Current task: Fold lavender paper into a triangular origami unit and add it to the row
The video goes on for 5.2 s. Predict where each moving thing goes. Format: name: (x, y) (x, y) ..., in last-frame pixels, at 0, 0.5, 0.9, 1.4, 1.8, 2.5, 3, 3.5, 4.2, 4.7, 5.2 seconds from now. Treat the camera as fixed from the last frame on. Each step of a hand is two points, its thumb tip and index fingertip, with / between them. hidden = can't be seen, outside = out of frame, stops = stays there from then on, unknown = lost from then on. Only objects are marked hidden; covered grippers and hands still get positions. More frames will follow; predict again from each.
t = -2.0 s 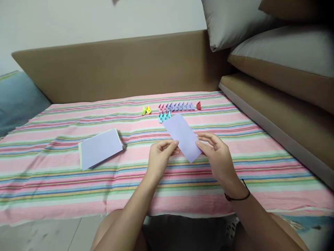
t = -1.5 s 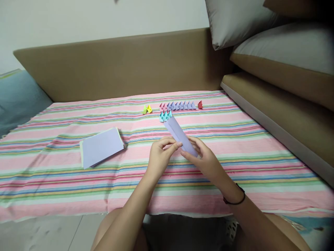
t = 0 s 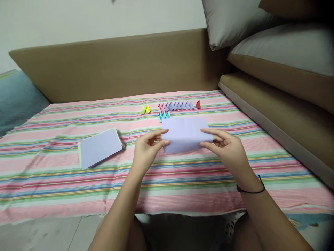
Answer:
lavender paper sheet: (186, 135) (183, 137) (186, 143) (182, 143) (184, 144) (184, 145) (184, 145) (183, 144) (185, 145) (185, 145) (190, 143)
left hand: (171, 141)/(169, 131) (184, 150)/(183, 135) (184, 148)/(184, 141) (176, 137)/(179, 139) (183, 143)/(180, 139) (185, 145)/(183, 142) (186, 145)/(183, 142) (186, 145)/(182, 141) (187, 146)/(182, 143) (189, 146)/(184, 142) (181, 145)/(175, 140)
right hand: (200, 143)/(200, 131) (195, 147)/(190, 142) (197, 144)/(199, 128) (189, 145)/(187, 138) (189, 147)/(188, 142) (190, 148)/(189, 146) (191, 148)/(188, 146) (191, 148)/(188, 147) (193, 147)/(189, 147) (194, 144)/(191, 148) (199, 141)/(197, 146)

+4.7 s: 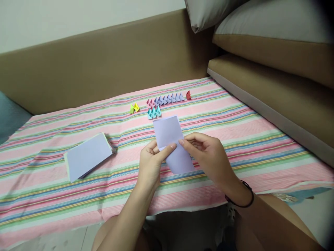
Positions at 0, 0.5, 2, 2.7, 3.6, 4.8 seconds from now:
lavender paper sheet: (173, 143) (179, 140) (175, 146) (175, 148) (173, 150) (182, 160)
left hand: (177, 144)/(173, 139) (169, 143)/(163, 138) (168, 143)/(169, 143) (162, 140)/(160, 135) (153, 136)/(147, 130) (167, 155)/(170, 155)
right hand: (182, 141)/(180, 145) (187, 136)/(186, 141) (181, 141)/(182, 145) (180, 143)/(182, 148) (178, 145)/(180, 149) (183, 155)/(188, 159)

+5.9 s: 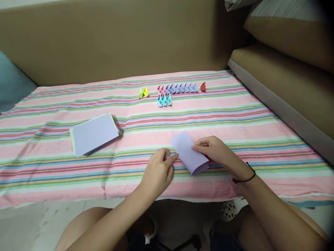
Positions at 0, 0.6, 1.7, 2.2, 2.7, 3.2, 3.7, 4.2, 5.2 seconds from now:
left hand: (170, 164)/(179, 154) (174, 160)/(178, 151) (177, 150)/(175, 150) (175, 150)/(172, 146) (176, 149)/(176, 142) (179, 154)/(181, 147) (184, 161)/(181, 148) (189, 173)/(182, 147) (184, 169)/(183, 146)

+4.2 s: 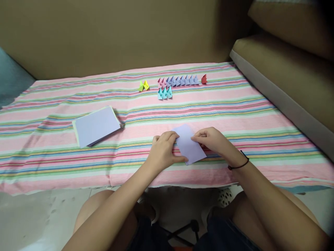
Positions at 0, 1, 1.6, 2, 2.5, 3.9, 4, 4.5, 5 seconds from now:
lavender paper sheet: (188, 144) (189, 144) (189, 133) (191, 125) (199, 137) (194, 128) (191, 125) (190, 107) (179, 110)
left hand: (188, 162)/(182, 138) (184, 158)/(182, 137) (183, 141)/(173, 125) (183, 128)/(182, 132) (189, 130)/(192, 132) (183, 122)/(186, 122) (177, 119)/(182, 119) (160, 105)/(166, 109) (177, 115)/(175, 123)
right hand: (192, 139)/(195, 143) (192, 139)/(194, 142) (193, 130)/(196, 135) (200, 125)/(197, 127) (206, 128)/(200, 129) (199, 121)/(196, 123) (201, 118)/(198, 121) (211, 105)/(209, 105) (185, 121)/(188, 104)

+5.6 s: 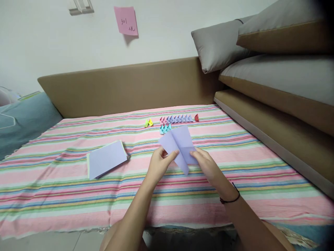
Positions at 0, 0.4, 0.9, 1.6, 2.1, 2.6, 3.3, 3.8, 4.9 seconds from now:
lavender paper sheet: (180, 147) (182, 149) (183, 148) (183, 144) (184, 151) (184, 151) (186, 158) (183, 154) (188, 150)
left hand: (179, 151)/(178, 151) (175, 148)/(168, 141) (173, 149)/(171, 143) (171, 148)/(172, 147) (171, 149)/(172, 151) (177, 152)/(179, 151) (177, 153)/(179, 155) (172, 151)/(175, 152) (189, 155)/(188, 147)
right hand: (189, 151)/(182, 151) (192, 149)/(189, 148) (194, 150)/(192, 142) (197, 147)/(195, 147) (199, 146)/(197, 147) (194, 149)/(191, 150) (196, 150)/(192, 149) (201, 148)/(199, 150) (189, 150)/(190, 155)

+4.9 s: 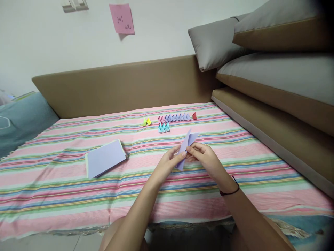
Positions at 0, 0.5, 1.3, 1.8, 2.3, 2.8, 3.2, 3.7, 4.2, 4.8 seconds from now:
lavender paper sheet: (185, 148) (183, 146) (185, 146) (183, 145) (184, 145) (185, 153) (181, 150) (180, 151) stops
left hand: (186, 152)/(185, 145) (173, 147)/(179, 144) (172, 147)/(162, 133) (171, 145)/(170, 142) (171, 144)/(168, 138) (163, 145)/(173, 146) (177, 151)/(178, 148) (178, 151)/(181, 152) (170, 148)/(174, 150) (168, 147)/(171, 149)
right hand: (186, 147)/(187, 152) (190, 146)/(189, 144) (197, 143)/(199, 128) (195, 144)/(194, 141) (194, 144)/(199, 129) (203, 143)/(194, 147) (188, 148)/(186, 145) (183, 152)/(181, 154) (192, 146)/(189, 144) (189, 146)/(187, 149)

